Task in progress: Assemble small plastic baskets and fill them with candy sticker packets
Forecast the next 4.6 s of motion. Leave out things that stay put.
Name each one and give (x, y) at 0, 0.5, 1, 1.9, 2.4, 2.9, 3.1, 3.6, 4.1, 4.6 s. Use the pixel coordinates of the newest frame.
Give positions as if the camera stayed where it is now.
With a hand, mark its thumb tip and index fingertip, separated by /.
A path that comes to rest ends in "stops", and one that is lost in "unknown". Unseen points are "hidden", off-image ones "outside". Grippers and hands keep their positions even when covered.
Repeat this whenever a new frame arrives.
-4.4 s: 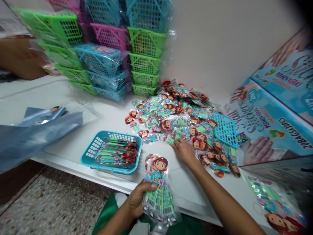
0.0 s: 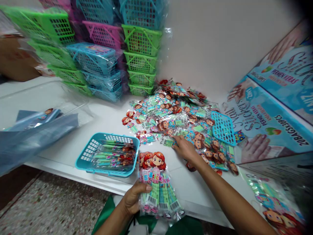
blue plastic basket: (108, 155) (108, 155) (108, 155) (108, 155) (108, 155) (108, 155) (108, 155) (125, 166) (124, 162) (124, 159)
bunch of candy sticker packets: (157, 186) (158, 188) (156, 188) (158, 202) (162, 203) (166, 179) (155, 146) (119, 154) stops
left hand: (151, 190)/(160, 176) (151, 192)/(160, 175) (149, 194)/(160, 176) (155, 213)/(165, 193) (157, 196)/(167, 189) unknown
right hand: (174, 146)/(173, 137) (176, 145)/(174, 139) (181, 178)/(178, 181) (170, 198)/(164, 181) (157, 217)/(156, 192) (165, 182)/(155, 168) (152, 160)/(147, 141) (130, 158)/(128, 143) (133, 153)/(127, 137) (131, 152)/(124, 141)

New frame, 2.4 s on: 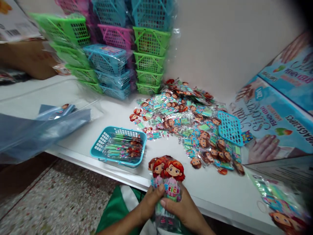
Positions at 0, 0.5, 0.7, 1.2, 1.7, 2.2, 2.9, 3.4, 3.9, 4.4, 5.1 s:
blue plastic basket: (119, 146) (119, 146) (119, 146) (134, 157) (132, 152) (132, 150) stops
bunch of candy sticker packets: (167, 191) (170, 169) (161, 138) (126, 145) (127, 144) (128, 146) (129, 149) (129, 146) (132, 148) (133, 148) (134, 147)
right hand: (162, 201)/(162, 181) (170, 171)/(161, 159) (159, 149)/(155, 134) (138, 149)/(136, 136) (140, 145)/(135, 130) (138, 144)/(132, 135) (142, 161)/(131, 137) (137, 157)/(130, 135) (139, 158)/(135, 139) (139, 163)/(137, 140) (144, 157)/(137, 139)

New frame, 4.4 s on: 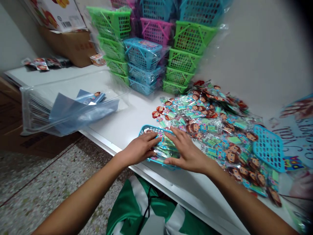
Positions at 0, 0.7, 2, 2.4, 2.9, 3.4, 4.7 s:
bunch of candy sticker packets: (162, 146) (165, 143) (170, 144) (168, 143) (175, 143) (177, 141) (177, 141)
left hand: (157, 154)/(163, 139) (158, 155)/(164, 138) (161, 146)/(168, 138) (160, 144)/(166, 134) (161, 141)/(165, 132) (163, 143)/(169, 127) (204, 176)/(205, 175)
right hand: (167, 161)/(165, 138) (171, 156)/(167, 137) (176, 156)/(174, 134) (171, 154)/(166, 140) (172, 149)/(169, 138) (207, 130)/(207, 120) (213, 160)/(207, 166)

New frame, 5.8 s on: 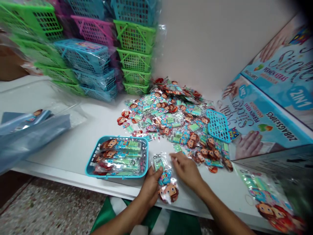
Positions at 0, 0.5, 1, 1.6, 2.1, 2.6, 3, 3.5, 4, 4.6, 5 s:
bunch of candy sticker packets: (165, 179) (166, 178) (165, 181) (165, 182) (165, 180) (166, 182) (167, 183) (168, 190) (164, 185) (165, 197) (165, 194)
candy sticker packet with brown-haired figure: hidden hidden hidden hidden hidden hidden hidden hidden (172, 153) (172, 158) (172, 161)
left hand: (165, 166)/(163, 163) (163, 166)/(163, 159) (165, 172)/(162, 166) (165, 171)/(161, 160) (164, 171)/(163, 163) (165, 173)/(164, 163) (167, 173)/(167, 163) (169, 180)/(169, 177) (165, 177)/(165, 171) (167, 190)/(169, 172) (166, 185)/(168, 174)
right hand: (174, 157)/(170, 152) (179, 144)/(180, 143) (179, 147)/(177, 141) (174, 161)/(170, 161) (183, 146)/(180, 147) (180, 153)/(182, 153) (174, 173)/(172, 178) (221, 160)/(222, 161) (187, 159)/(187, 163) (171, 158)/(170, 153) (172, 162)/(174, 161)

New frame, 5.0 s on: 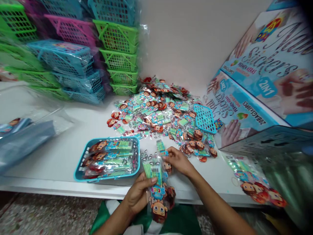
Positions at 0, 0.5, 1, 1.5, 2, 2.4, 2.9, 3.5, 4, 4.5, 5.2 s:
bunch of candy sticker packets: (158, 188) (161, 186) (159, 187) (161, 185) (159, 188) (159, 187) (162, 202) (164, 206) (164, 197) (139, 169) (95, 139)
candy sticker packet with brown-haired figure: (164, 156) (174, 177) hidden hidden hidden hidden hidden hidden hidden hidden hidden
candy sticker packet with red-haired girl: hidden hidden hidden (180, 159) (180, 187) (173, 199) hidden hidden hidden hidden hidden
left hand: (158, 179)/(160, 169) (160, 179)/(162, 167) (158, 179)/(159, 173) (158, 175)/(161, 169) (160, 181)/(163, 170) (158, 180)/(158, 164) (162, 201)/(170, 176) (167, 199)/(172, 185) (164, 186)/(165, 172) (122, 184)/(115, 159) (69, 173)/(67, 164)
right hand: (164, 157)/(166, 156) (175, 172)/(170, 171) (202, 159)/(201, 160) (196, 160)/(193, 164) (183, 168)/(177, 173) (171, 182)/(165, 173) (172, 156)/(157, 163) (171, 162)/(158, 174) (170, 180)/(167, 162) (138, 181)/(137, 160) (106, 150)/(89, 132)

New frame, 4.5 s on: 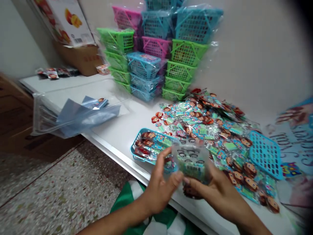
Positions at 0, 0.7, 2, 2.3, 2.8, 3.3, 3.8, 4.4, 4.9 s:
bunch of candy sticker packets: (191, 167) (161, 128) (150, 147) (148, 147) (148, 146) (152, 146) (152, 148) (154, 149) (154, 149)
left hand: (176, 171)/(171, 149) (133, 144)/(133, 138) (145, 155)/(150, 146) (145, 153)/(145, 141) (143, 152)/(144, 137) (147, 152)/(150, 141) (148, 152)/(152, 138) (150, 154)/(152, 141) (154, 151)/(154, 139)
right hand: (189, 177)/(186, 159) (166, 139)/(158, 121) (155, 157)/(152, 134) (152, 146)/(151, 134) (149, 146)/(149, 135) (151, 149)/(153, 136) (151, 149)/(153, 137) (158, 163)/(154, 140) (158, 163)/(154, 140)

